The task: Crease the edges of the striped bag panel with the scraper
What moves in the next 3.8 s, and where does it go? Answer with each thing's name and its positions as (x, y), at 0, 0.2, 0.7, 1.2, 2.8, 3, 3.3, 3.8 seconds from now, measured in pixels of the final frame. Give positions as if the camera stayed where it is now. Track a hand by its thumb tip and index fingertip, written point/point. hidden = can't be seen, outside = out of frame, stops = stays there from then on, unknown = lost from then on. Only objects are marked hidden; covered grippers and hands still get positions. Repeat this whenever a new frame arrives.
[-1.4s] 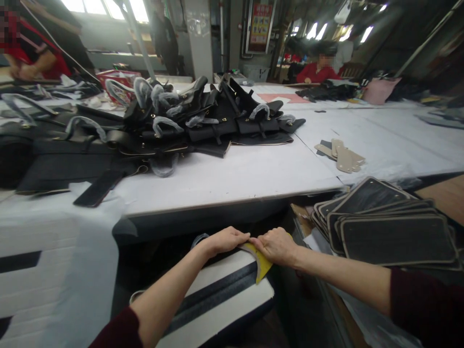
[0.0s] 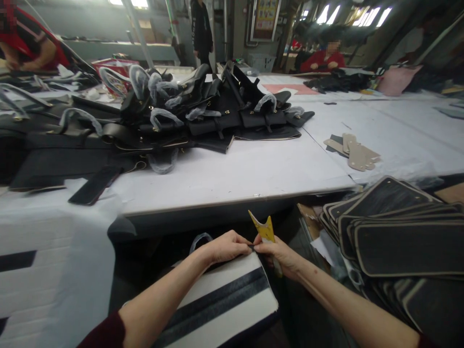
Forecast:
black and white striped bag: (216, 304) (217, 300) (212, 307) (210, 304) (213, 305) (206, 306) (195, 309) (183, 318)
yellow scraper: (266, 232) (265, 231) (263, 237) (269, 236) (254, 245) (222, 259) (195, 263) (175, 278)
left hand: (250, 253)/(250, 261) (249, 252)/(252, 259) (252, 253)/(252, 259) (254, 249)/(253, 255) (118, 305)/(154, 294) (121, 307)/(158, 299) (120, 316)/(142, 291) (138, 302)/(145, 281)
right hand: (256, 248)/(257, 246) (257, 249)/(256, 245) (256, 251)/(257, 246) (259, 254)/(256, 247) (247, 241)/(260, 238) (217, 252)/(231, 248) (181, 259)/(201, 254) (160, 272)/(178, 267)

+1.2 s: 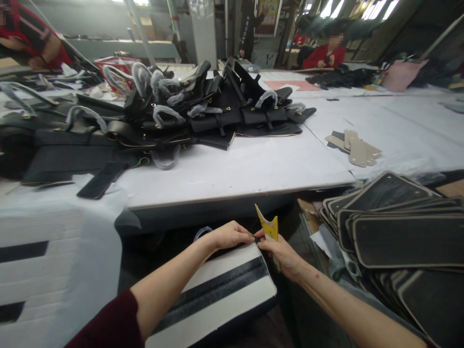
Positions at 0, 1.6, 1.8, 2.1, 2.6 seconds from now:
black and white striped bag: (213, 291) (216, 292) (209, 292) (199, 295) (188, 302)
yellow scraper: (270, 229) (255, 237) (224, 250) (199, 254) (180, 267)
left hand: (255, 241)/(254, 247) (127, 289)/(160, 282) (130, 292)/(164, 287) (129, 300)/(149, 278) (146, 288)/(152, 270)
right hand: (260, 245)/(257, 239) (248, 233)/(261, 231) (220, 243)/(233, 240) (185, 249)/(203, 245) (165, 261)/(183, 257)

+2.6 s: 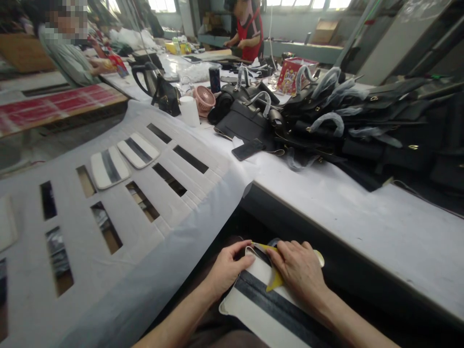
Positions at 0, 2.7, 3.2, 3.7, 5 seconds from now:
yellow scraper: (276, 266) (260, 240) (249, 245) (250, 247) (265, 263)
right hand: (269, 249)/(279, 258) (237, 229)/(255, 231) (227, 241)/(243, 238) (230, 239)/(244, 239) (240, 238)/(254, 250)

